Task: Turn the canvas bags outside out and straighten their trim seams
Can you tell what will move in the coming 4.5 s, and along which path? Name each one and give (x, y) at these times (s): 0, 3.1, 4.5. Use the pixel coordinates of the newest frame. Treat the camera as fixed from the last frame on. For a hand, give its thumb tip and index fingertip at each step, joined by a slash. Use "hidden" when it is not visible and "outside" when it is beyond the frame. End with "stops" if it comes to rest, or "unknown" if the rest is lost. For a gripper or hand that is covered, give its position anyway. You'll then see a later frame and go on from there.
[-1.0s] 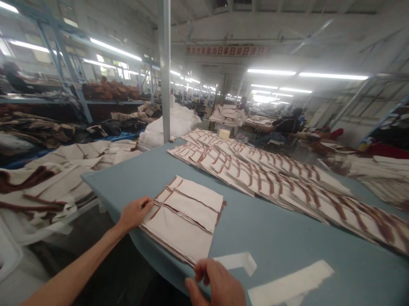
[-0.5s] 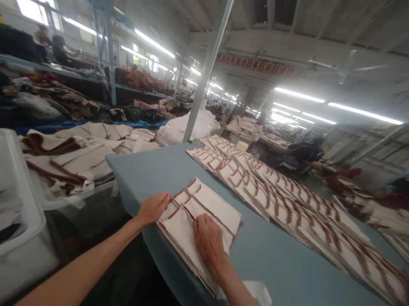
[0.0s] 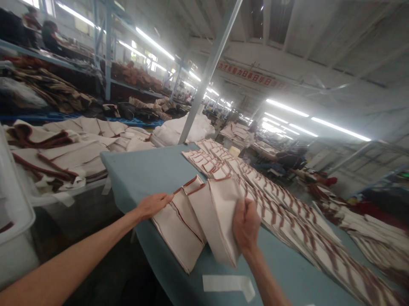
cream canvas bag with brown trim: (219, 217) outside outside
right hand: (240, 199)/(237, 204) outside outside

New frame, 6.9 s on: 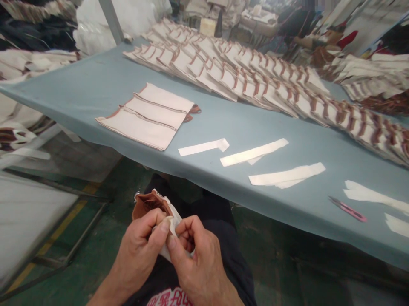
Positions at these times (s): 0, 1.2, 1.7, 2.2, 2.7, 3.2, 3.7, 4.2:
cream canvas bag with brown trim: (163, 223) (175, 255) (173, 258) (178, 256) (185, 253) (195, 256) (191, 270) (187, 266)
left hand: (169, 218)/(158, 244) (171, 224)/(159, 256) (167, 222)/(166, 234) (164, 225)/(169, 246) (163, 238)/(191, 231) (181, 235)/(207, 222) (193, 225)/(179, 253) (198, 240)/(182, 253)
right hand: (166, 233)/(174, 240) (154, 244)/(188, 237) (169, 236)/(195, 238) (188, 229)/(195, 237) (182, 242)/(195, 241) (206, 217)/(220, 233) (203, 272)/(213, 271) (200, 257)/(205, 263)

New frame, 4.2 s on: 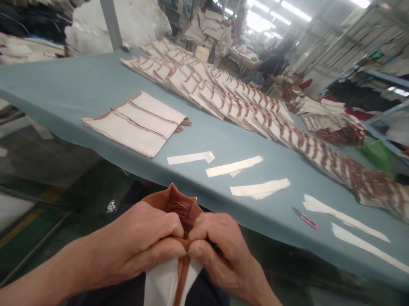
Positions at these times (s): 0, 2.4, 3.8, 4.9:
cream canvas bag with brown trim: (174, 263) (164, 245) (193, 246) (177, 266)
left hand: (186, 238)/(168, 255) (136, 204)/(126, 230) (187, 216)/(188, 232) (187, 225)/(178, 255)
right hand: (188, 251)/(189, 263) (191, 232)/(196, 236) (204, 224)/(214, 231) (191, 233)/(205, 242)

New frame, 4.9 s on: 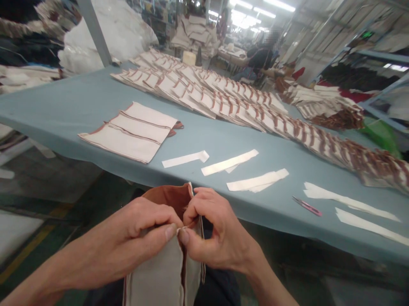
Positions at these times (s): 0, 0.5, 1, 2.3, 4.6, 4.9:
cream canvas bag with brown trim: (167, 259) (169, 253) (168, 254) (162, 277) (169, 265) (165, 267)
left hand: (176, 221)/(171, 250) (178, 228)/(167, 245) (174, 225)/(161, 243) (164, 239)/(155, 255) (171, 225)/(171, 243) (166, 238)/(154, 245)
right hand: (181, 228)/(194, 235) (180, 224)/(187, 231) (180, 224)/(181, 230) (190, 229)/(186, 241) (195, 234)/(192, 241) (181, 246)/(190, 249)

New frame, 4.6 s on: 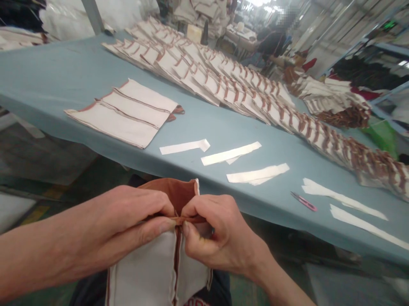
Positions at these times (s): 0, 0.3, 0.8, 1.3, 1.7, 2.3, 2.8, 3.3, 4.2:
cream canvas bag with brown trim: (163, 259) (158, 262) (163, 269) (183, 261) (180, 248) (179, 247) (173, 256) (193, 259) (196, 244)
left hand: (166, 216)/(165, 236) (161, 230)/(147, 236) (190, 245)/(155, 240) (204, 235)/(164, 244) (185, 214)/(148, 235) unknown
right hand: (192, 226)/(189, 234) (177, 240)/(187, 243) (183, 241)/(190, 251) (197, 240)/(201, 248) (200, 226)/(198, 240) (204, 223)/(210, 224) (201, 260)/(223, 253) (192, 233)/(210, 238) (182, 233)/(202, 219)

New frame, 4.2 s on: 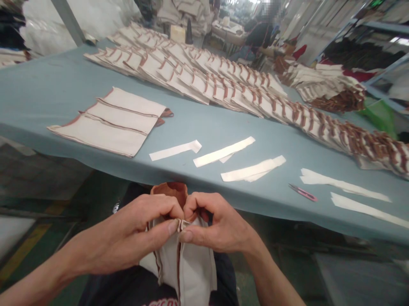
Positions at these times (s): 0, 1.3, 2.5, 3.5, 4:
cream canvas bag with brown trim: (182, 255) (168, 265) (174, 264) (158, 243) (153, 229)
left hand: (174, 218)/(169, 239) (163, 228)/(159, 247) (179, 233)/(170, 250) (160, 218)/(155, 234) (156, 220)/(156, 234)
right hand: (164, 247)/(190, 227) (173, 232)/(175, 233) (177, 229)/(187, 236) (169, 221)/(166, 209) (158, 224)/(165, 231)

